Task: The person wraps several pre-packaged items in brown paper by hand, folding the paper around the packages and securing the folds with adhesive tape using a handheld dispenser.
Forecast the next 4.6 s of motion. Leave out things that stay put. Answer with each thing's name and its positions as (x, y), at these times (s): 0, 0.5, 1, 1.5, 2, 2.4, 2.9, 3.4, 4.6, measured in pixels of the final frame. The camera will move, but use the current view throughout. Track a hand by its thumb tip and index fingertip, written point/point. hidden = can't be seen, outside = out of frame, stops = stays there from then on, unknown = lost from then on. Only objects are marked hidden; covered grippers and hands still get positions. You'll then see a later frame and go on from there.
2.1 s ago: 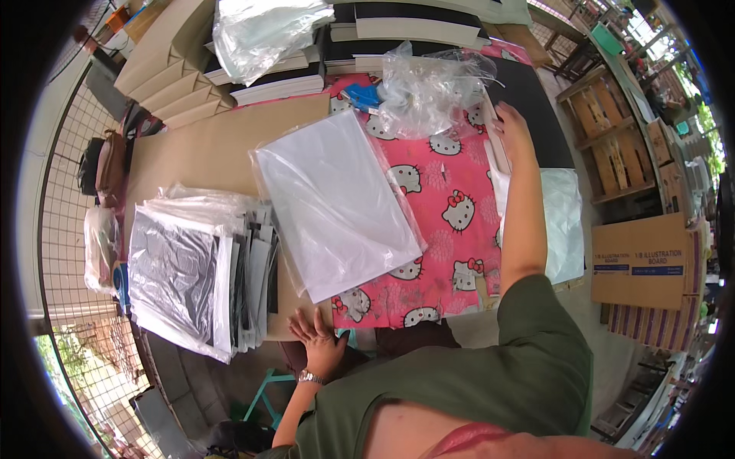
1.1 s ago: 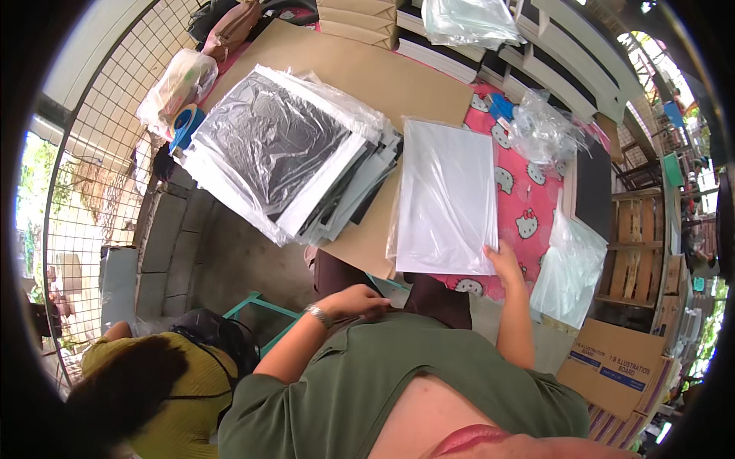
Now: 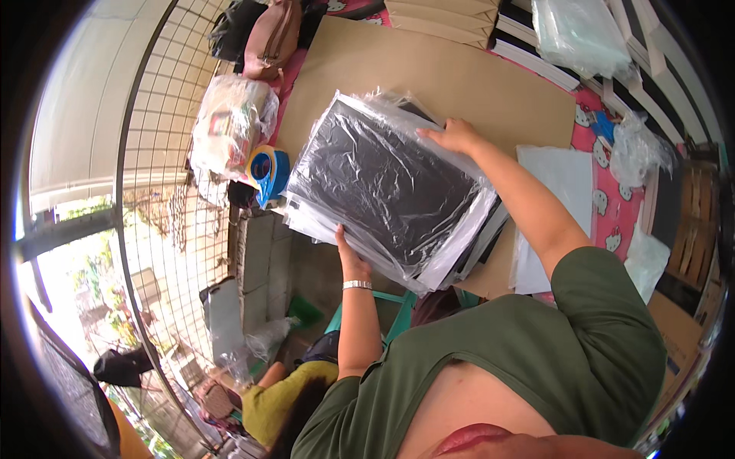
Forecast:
stack of plastic-wrapped black boards: (390, 193) (383, 211) (401, 224) (489, 181) (533, 208) (535, 208) (544, 178) (424, 168) (435, 214)
left hand: (340, 225)/(353, 221) (331, 231)/(344, 228) (364, 258)/(374, 252) (436, 221)/(438, 217) (498, 236)/(485, 235) (488, 195)/(494, 207) (465, 148)/(477, 154) (342, 160)/(340, 157) (313, 137)/(326, 123)
right hand: (418, 134)/(451, 123) (443, 201)/(470, 192) (434, 191)/(455, 188) (551, 192)/(564, 186) (572, 208)/(583, 210) (574, 211)/(579, 215) (588, 224)/(614, 225) (474, 269)/(503, 232) (546, 316)/(685, 226)

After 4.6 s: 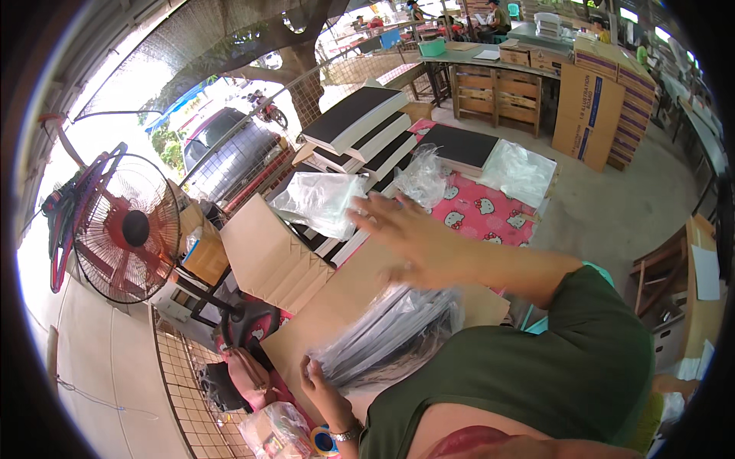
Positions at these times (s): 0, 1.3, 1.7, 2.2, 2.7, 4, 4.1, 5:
stack of plastic-wrapped black boards: (385, 335) (388, 328) (386, 332) (374, 323) (414, 318) (413, 323) (417, 327) (366, 321)
left hand: (314, 360)/(315, 356) (340, 374)/(313, 349) (305, 385)/(297, 354) (319, 371)/(327, 347) (350, 368)/(312, 351) (370, 378)/(323, 357) (375, 385)/(339, 365) (389, 326)/(360, 288)
right hand: (379, 289)/(364, 227) (430, 328)/(421, 309) (438, 329)/(426, 298) (420, 332)/(418, 283) (400, 357)/(376, 338) (395, 348)/(377, 315) (409, 360)/(389, 326) (415, 322)/(411, 285)

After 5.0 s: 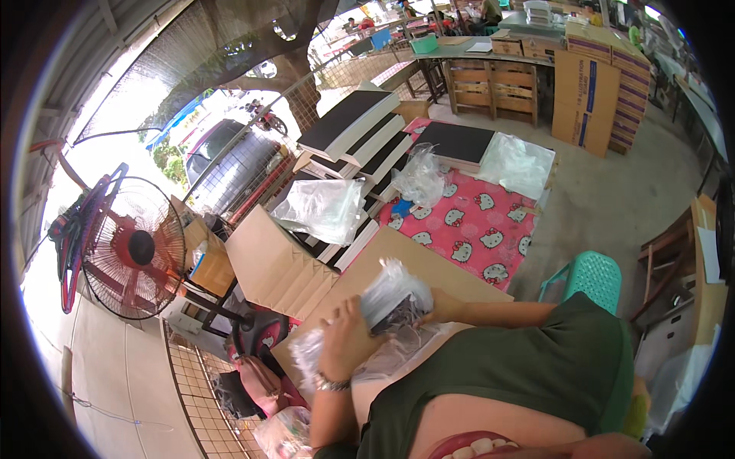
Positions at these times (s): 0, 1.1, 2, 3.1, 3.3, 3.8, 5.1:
stack of plastic-wrapped black boards: (365, 327) (369, 333) (376, 341) (380, 343) (382, 345) (377, 327) (386, 349)
left hand: (386, 331)/(355, 295) (349, 378)/(329, 359) (355, 382)/(347, 366) (321, 364)/(305, 354) (325, 365)/(307, 356) (355, 379)/(337, 362) (387, 393)/(386, 389)
right hand: (415, 325)/(409, 289) (417, 313)/(393, 288) (417, 330)/(399, 304) (357, 332)/(358, 317) (367, 332)/(367, 322) (423, 337)/(414, 296) (432, 344)/(419, 324)

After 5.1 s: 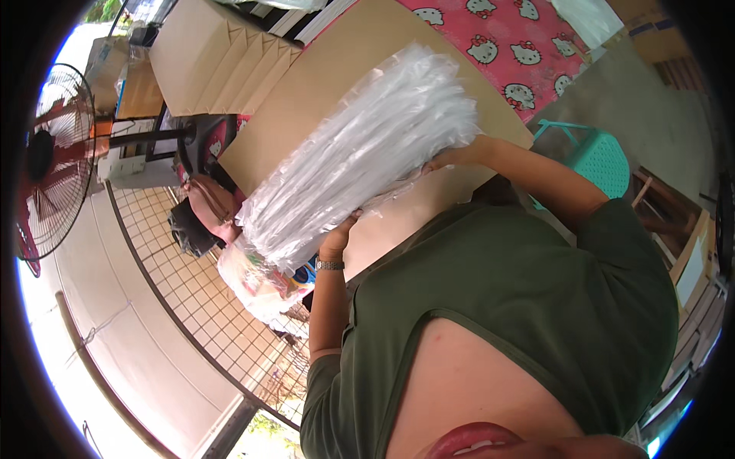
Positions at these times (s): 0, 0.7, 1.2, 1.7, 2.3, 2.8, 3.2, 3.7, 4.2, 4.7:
stack of plastic-wrapped black boards: (358, 158) (354, 178) (355, 176) (387, 200) (390, 195) (419, 232) (400, 201) (425, 233) (427, 230) (386, 203)
left hand: (356, 214)/(354, 207) (348, 218)/(343, 209) (300, 250)/(306, 236) (322, 222)/(327, 208) (317, 230)/(324, 218) (314, 236)/(323, 226) (306, 261)/(318, 249) (360, 212)/(352, 195) (341, 219)/(333, 194) (296, 254)/(287, 237)
right hand: (426, 170)/(411, 134) (418, 127)/(405, 80) (438, 211)/(413, 48) (462, 191)/(436, 150) (463, 177)/(433, 147) (447, 151)/(430, 130) (467, 160)/(448, 147) (446, 160)/(425, 142) (476, 143)/(428, 113) (475, 196)/(426, 120)

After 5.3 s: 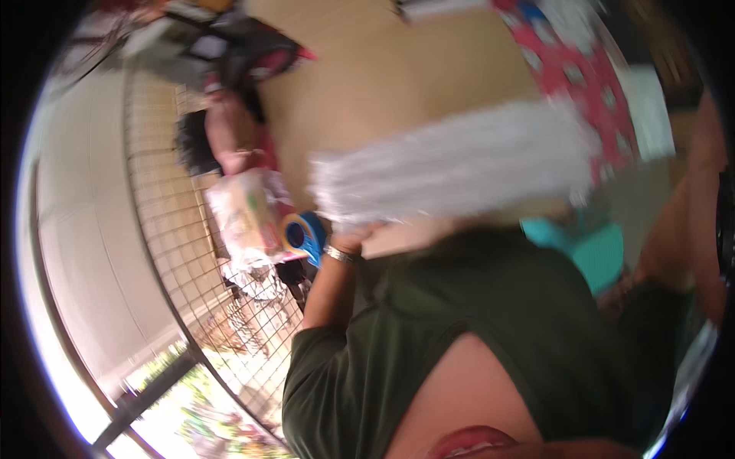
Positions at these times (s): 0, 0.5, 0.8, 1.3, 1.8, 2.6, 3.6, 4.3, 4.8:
stack of plastic-wrapped black boards: (454, 163) (487, 163) (469, 156) (468, 167) (456, 180) (465, 199) (457, 267) (460, 241) (417, 117)
left hand: (384, 208)/(379, 183) (425, 208)/(414, 176) (410, 204)/(406, 182) (406, 209)/(409, 188) (402, 206)/(400, 190) (374, 216)/(369, 187) (402, 189)/(400, 173) (403, 210)/(401, 190) (400, 198)/(395, 178)

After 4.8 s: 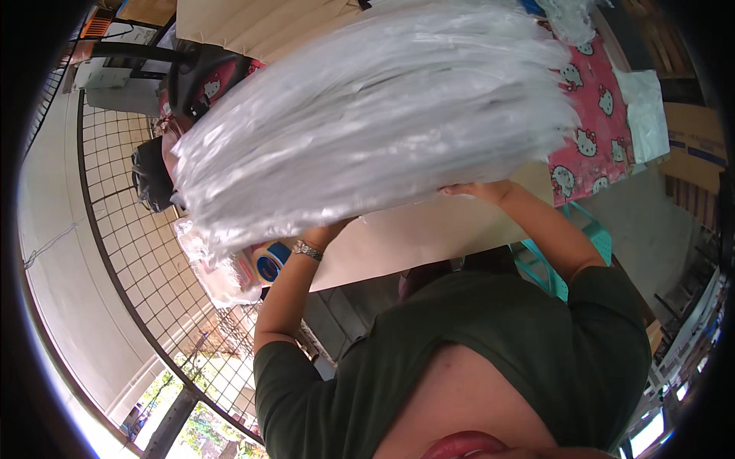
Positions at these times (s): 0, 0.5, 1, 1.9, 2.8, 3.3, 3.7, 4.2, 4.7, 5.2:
stack of plastic-wrapped black boards: (373, 129) (396, 224) (362, 169) (368, 167) (335, 183) (306, 212) (291, 219) (293, 211) (288, 198) (288, 198)
brown wrapping paper sheet: (408, 229) (408, 229) (408, 229) (409, 157) (384, 181) (364, 192) (355, 185) stops
blue handheld tape dispenser: (271, 263) (271, 263) (271, 263) (271, 263) (271, 263) (271, 263) (271, 263) (271, 263) (271, 263) (297, 263)
left hand: (363, 220)/(356, 198) (362, 223)/(354, 200) (356, 227)/(349, 206) (340, 207)/(335, 193) (348, 213)/(345, 199) (352, 212)/(341, 190) (349, 209)/(346, 196) (310, 162)/(312, 176) (315, 159)/(309, 162) (308, 261)/(289, 257)
right hand: (448, 198)/(447, 172) (453, 208)/(449, 176) (422, 199)/(432, 179) (536, 190)/(556, 182) (373, 257)/(375, 253) (422, 142)/(418, 109) (387, 161)/(390, 122) (405, 130)/(409, 94) (394, 137)/(396, 101) (392, 140)/(395, 104)

